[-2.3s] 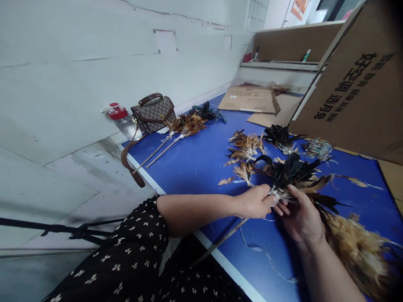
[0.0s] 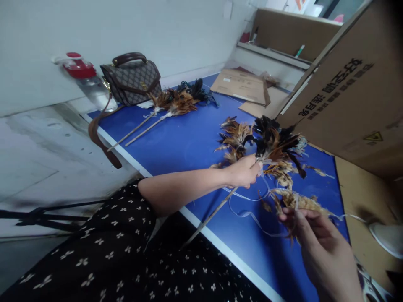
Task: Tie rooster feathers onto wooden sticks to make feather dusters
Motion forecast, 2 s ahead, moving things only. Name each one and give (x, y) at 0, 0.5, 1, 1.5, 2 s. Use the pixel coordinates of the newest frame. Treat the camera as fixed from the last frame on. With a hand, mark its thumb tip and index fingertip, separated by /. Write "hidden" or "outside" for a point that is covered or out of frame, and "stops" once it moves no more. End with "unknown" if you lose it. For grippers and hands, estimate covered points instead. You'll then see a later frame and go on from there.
black and brown feather duster on a wooden stick: (267, 153) (280, 172) (272, 158) (269, 160) (264, 154)
white plastic string: (259, 223) (260, 213) (260, 202) (256, 203) hidden
left hand: (263, 162)/(258, 170) (290, 189)/(269, 190) (275, 170)/(267, 178) (268, 173)/(261, 177) (264, 164)/(260, 169)

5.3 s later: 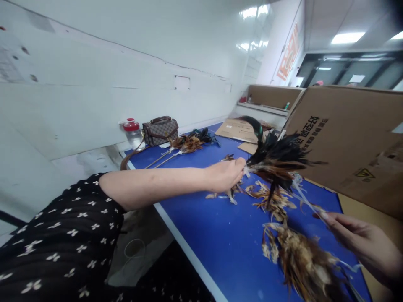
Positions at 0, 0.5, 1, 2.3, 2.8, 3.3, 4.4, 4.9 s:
black and brown feather duster on a wooden stick: (258, 166) (219, 146) (251, 181) (252, 224) (233, 162) (199, 142) (241, 183) (255, 195)
white plastic string: hidden hidden (240, 215) hidden (241, 192) (225, 174) (232, 224) (252, 222)
left hand: (243, 173)/(241, 172) (216, 155)/(211, 160) (254, 195)/(237, 196) (234, 212)/(237, 209) (229, 169)/(221, 175) (200, 151)/(199, 150) (244, 191)/(233, 195) (254, 202)/(250, 207)

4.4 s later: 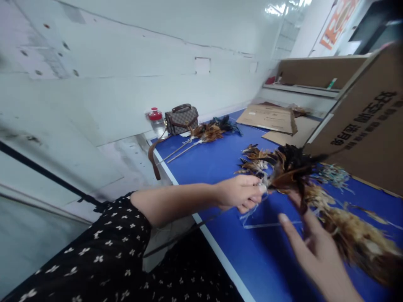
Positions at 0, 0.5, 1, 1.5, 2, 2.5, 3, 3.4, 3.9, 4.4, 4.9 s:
black and brown feather duster on a wooden stick: (275, 180) (290, 194) (292, 195) (294, 199) (290, 194) (295, 212) (302, 232) (293, 230) (291, 226) (293, 226) (311, 235)
white plastic string: (261, 225) (283, 225) (285, 225) (285, 223) (284, 225) (295, 231) (296, 247) (291, 242) (291, 242) (290, 235) (300, 256)
left hand: (278, 190)/(263, 192) (289, 203)/(282, 208) (296, 208)/(282, 211) (292, 202)/(278, 209) (287, 203)/(284, 208) (290, 218)/(283, 223) (293, 246)/(282, 248) (285, 236)/(281, 241) (282, 230)/(278, 235) (288, 236)/(275, 234) (280, 259)/(286, 260)

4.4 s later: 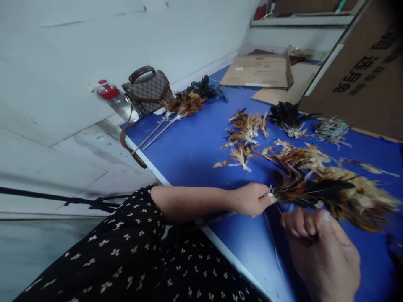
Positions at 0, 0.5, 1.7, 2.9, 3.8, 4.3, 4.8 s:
black and brown feather duster on a wooden stick: (284, 194) (302, 201) (316, 255) (245, 109) (299, 175) (297, 174) (280, 170)
white plastic string: (279, 210) (289, 236) (301, 233) (289, 165) (297, 192) (289, 192) (276, 189)
left hand: (278, 204)/(265, 204) (270, 227)/(276, 226) (284, 239)/(277, 237) (242, 136)/(234, 135) (293, 183)/(277, 181) (295, 179)/(278, 181) (274, 174)/(261, 173)
right hand: (320, 210)/(314, 238) (337, 224)/(320, 244) (291, 219)/(307, 228) (374, 230)/(348, 237) (289, 195)/(275, 194) (289, 195)/(279, 195) (277, 198)/(272, 199)

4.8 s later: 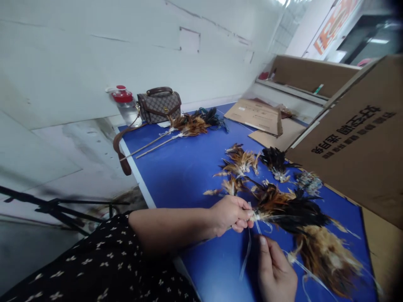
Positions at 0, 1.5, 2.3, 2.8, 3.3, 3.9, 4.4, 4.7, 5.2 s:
black and brown feather duster on a wooden stick: (267, 213) (262, 213) (268, 232) (266, 231) (263, 231) (266, 229) (266, 229) (262, 226) (261, 227)
white plastic string: (259, 231) (261, 232) (306, 268) (304, 267) (301, 267) (304, 269) (302, 267) (300, 262) (300, 262)
left hand: (261, 216)/(249, 211) (256, 226)/(255, 225) (259, 235)/(256, 249) (255, 235)/(253, 248) (255, 238)/(251, 246) (260, 242)/(254, 246) (260, 243)/(255, 239) (257, 239)/(252, 234) (248, 245)/(254, 238)
right hand: (260, 241)/(254, 241) (264, 242)/(258, 240) (266, 233)/(268, 256) (264, 235)/(266, 257) (258, 233)/(261, 256) (262, 233)/(260, 252) (264, 233)/(261, 251) (258, 236)/(261, 237) (252, 237)/(254, 238)

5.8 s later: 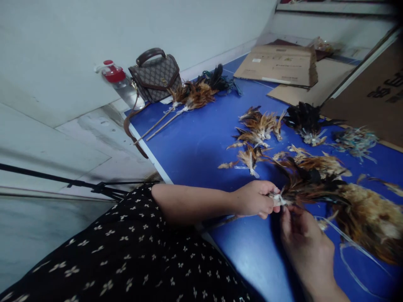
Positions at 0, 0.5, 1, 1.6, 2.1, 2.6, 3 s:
black and brown feather duster on a wooden stick: (290, 196) (292, 197) (299, 207) (291, 197) stops
white plastic string: (338, 231) (341, 233) (345, 237) (349, 239) (298, 202) (341, 232) (289, 202)
left hand: (280, 208)/(280, 199) (286, 210)/(281, 201) (295, 220)/(290, 202) (288, 211)/(285, 192) (288, 212)/(285, 194) (282, 210)/(283, 193) (286, 213)/(286, 195)
right hand: (286, 211)/(289, 209) (283, 210)/(287, 207) (290, 210)/(291, 216) (284, 211)/(290, 206) (304, 211)/(307, 209) (283, 209)/(286, 206) (291, 210)/(294, 210)

